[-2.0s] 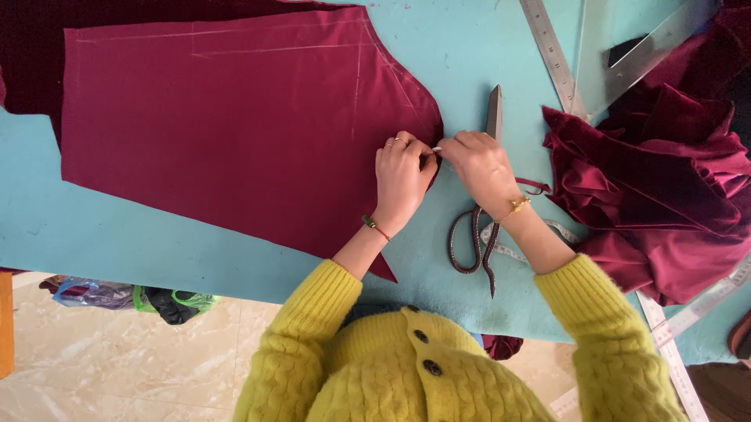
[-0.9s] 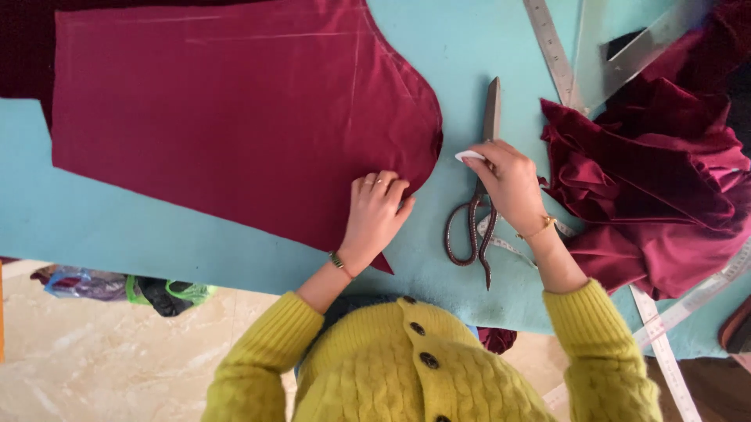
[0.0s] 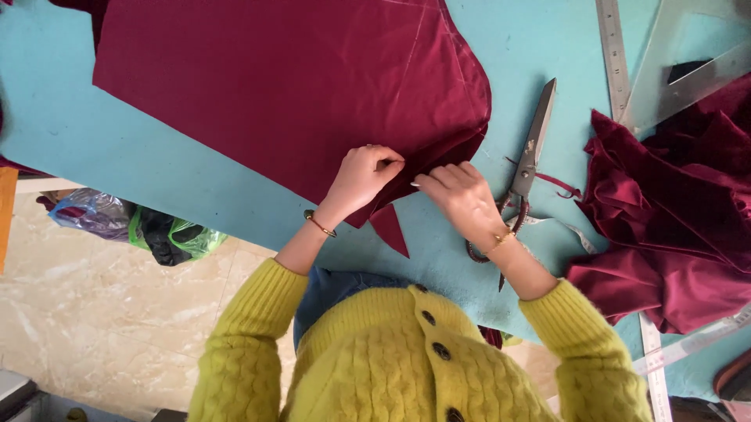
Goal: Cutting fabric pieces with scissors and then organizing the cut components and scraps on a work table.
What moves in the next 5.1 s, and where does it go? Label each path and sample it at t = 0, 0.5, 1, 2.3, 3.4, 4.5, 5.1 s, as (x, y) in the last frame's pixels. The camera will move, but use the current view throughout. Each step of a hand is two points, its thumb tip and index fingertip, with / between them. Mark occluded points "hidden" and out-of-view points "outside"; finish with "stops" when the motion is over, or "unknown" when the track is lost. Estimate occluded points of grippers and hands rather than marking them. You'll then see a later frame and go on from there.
white tailor's chalk: (417, 184) (423, 177) (470, 174) (465, 181) (407, 165) (420, 178) (396, 146)
burgundy fabric sleeve piece: (299, 82) (298, 80) (299, 78) (296, 77) (297, 76) (290, 69) (294, 70)
left hand: (401, 164)/(404, 164) (403, 165)/(406, 163) (414, 193)/(417, 191) (400, 182)/(396, 179) (383, 165)/(378, 169) (362, 155)/(356, 149) (363, 155)/(354, 151)
right hand: (421, 176)/(417, 180) (421, 182)/(428, 180) (463, 176)/(466, 176) (459, 186)/(465, 184) (411, 175)/(413, 173) (411, 182)/(407, 177) (406, 141)/(401, 152)

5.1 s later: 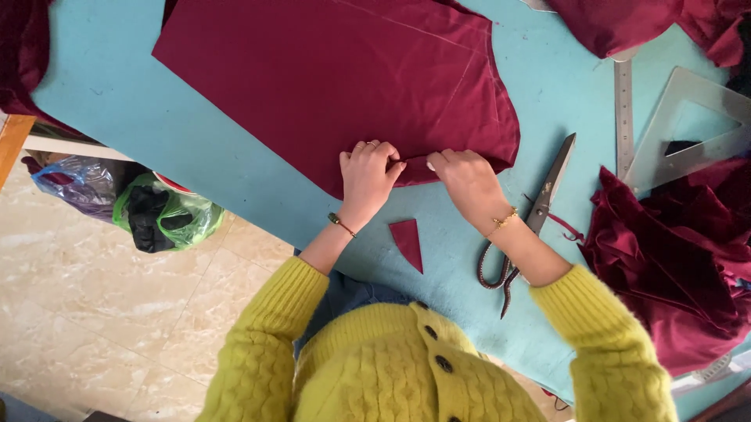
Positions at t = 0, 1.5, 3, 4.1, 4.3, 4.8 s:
large black tailor's scissors: (537, 216) (532, 217) (190, 210) (135, 98) (137, 98) (154, 110)
white tailor's chalk: (432, 165) (573, 231) stops
burgundy fabric sleeve piece: (350, 80) (337, 71) stops
left hand: (402, 168)/(395, 163) (413, 257)/(425, 213) outside outside outside outside
right hand: (448, 161)/(441, 170) (500, 268)/(529, 244) (148, 207)/(141, 198) (61, 59)/(103, 71) (64, 56)/(93, 69) (87, 73)/(121, 82)

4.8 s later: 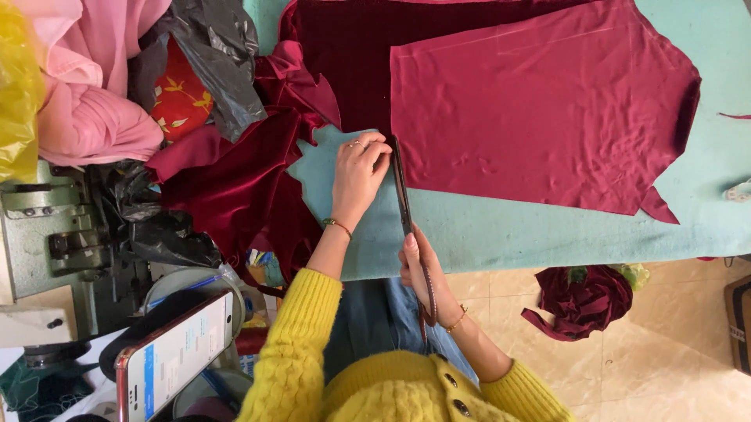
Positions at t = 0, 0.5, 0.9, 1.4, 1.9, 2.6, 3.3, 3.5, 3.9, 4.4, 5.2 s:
large black tailor's scissors: (410, 232) (405, 202) (401, 174) (399, 145) (399, 135) (409, 126) (750, 112) outside outside outside outside
left hand: (388, 153)/(387, 155) (388, 153)/(389, 153) (385, 153)/(387, 153) (382, 150)/(383, 150) (381, 148)/(383, 149) (383, 149)/(387, 145) (543, 119)/(529, 82) (631, 55)/(622, 11) (656, 21)/outside (662, 22)/outside (660, 23)/outside
right hand: (410, 235)/(400, 227) (409, 203)/(391, 207) (407, 168)/(387, 187) (406, 137)/(386, 155) (402, 124)/(392, 144) (416, 115)/(395, 140) outside/(723, 143) outside outside outside outside

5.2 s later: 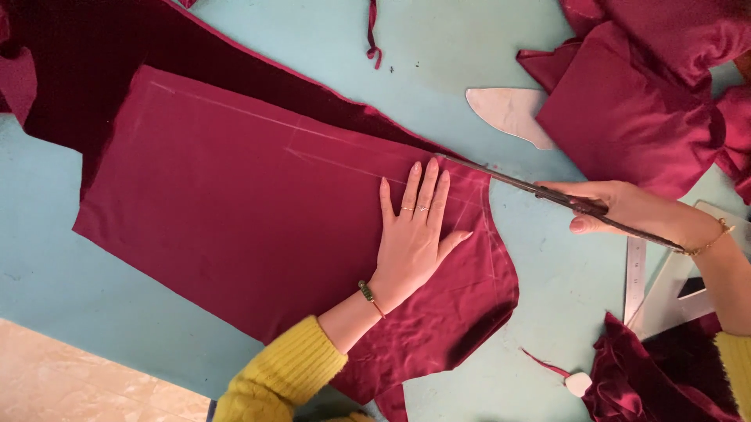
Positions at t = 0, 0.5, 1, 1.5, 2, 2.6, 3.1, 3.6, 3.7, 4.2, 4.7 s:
large black tailor's scissors: (556, 197) (525, 187) (507, 183) (478, 172) (457, 166) (449, 163) (454, 168) (409, 153) (408, 154) (391, 145) (372, 138)
left hand: (471, 231)/(446, 172) (475, 236)/(458, 184) (474, 239)/(460, 188) (476, 242)/(463, 192) (475, 245)/(462, 194) (474, 249)/(463, 206) (473, 248)/(462, 206) (473, 244)/(465, 220) (471, 243)/(465, 224) (440, 216)/(432, 219) (401, 190)/(390, 201)
right hand: (565, 228)/(536, 187) (538, 198)/(504, 178) (521, 212)/(486, 180) (491, 199)/(459, 165) (467, 190)/(440, 166) (454, 187)/(442, 170) (463, 186)/(474, 196) (415, 175)/(435, 184) (413, 175)/(432, 184) (397, 165)/(412, 174) (377, 159)/(402, 165)

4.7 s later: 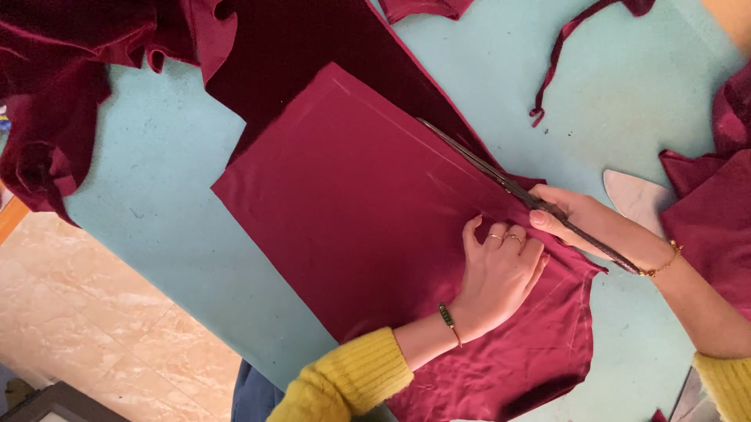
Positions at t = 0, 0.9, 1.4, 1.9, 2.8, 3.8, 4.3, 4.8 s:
large black tailor's scissors: (522, 193) (471, 155) (454, 148) (441, 143) (428, 140) (636, 327) (630, 335) (630, 335)
burgundy fabric sleeve piece: (401, 246) (401, 246) (401, 246) (401, 246) (401, 246) (401, 246) (401, 246) (438, 253)
left hand: (542, 251)/(526, 257) (533, 251)/(523, 259) (529, 249)/(519, 261) (527, 251)/(520, 259) (521, 253)/(524, 259) (555, 278)/(547, 270) (380, 271)/(378, 232) (279, 179)/(254, 180)
right hand: (526, 215)/(542, 226) (466, 175)/(492, 187) (447, 165)/(474, 181) (437, 160)/(464, 179) (418, 153)/(453, 175) (614, 373)/(657, 354) (529, 414)/outside (510, 407)/(525, 410)

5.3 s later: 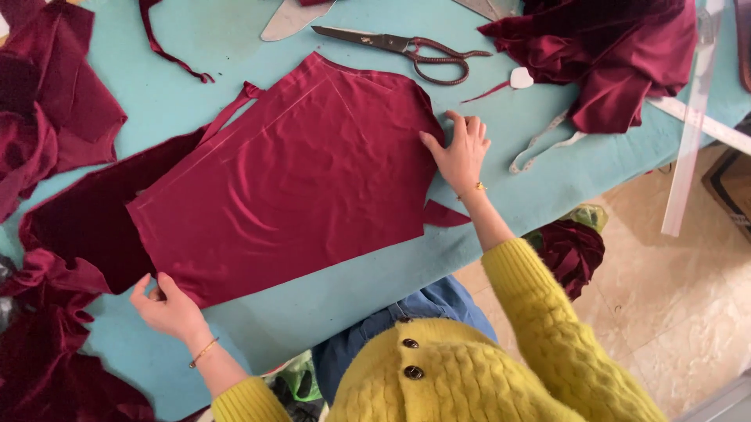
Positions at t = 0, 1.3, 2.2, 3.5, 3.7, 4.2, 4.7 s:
large black tailor's scissors: (404, 46) (404, 46) (404, 46) (404, 46) (399, 47) (446, 138) (428, 206)
left hand: (160, 279)/(149, 278) (240, 152)/(221, 141) (204, 262)/(210, 256) (443, 220)/(443, 190) (392, 202)/(402, 187) (382, 179)/(394, 163) (385, 179)/(395, 161)
right hand: (423, 133)/(445, 115) (406, 100)/(415, 84) (428, 97)/(427, 94) (458, 75)/(454, 51) (447, 70)/(433, 38) (447, 184)/(447, 161) (432, 221)/(427, 207)

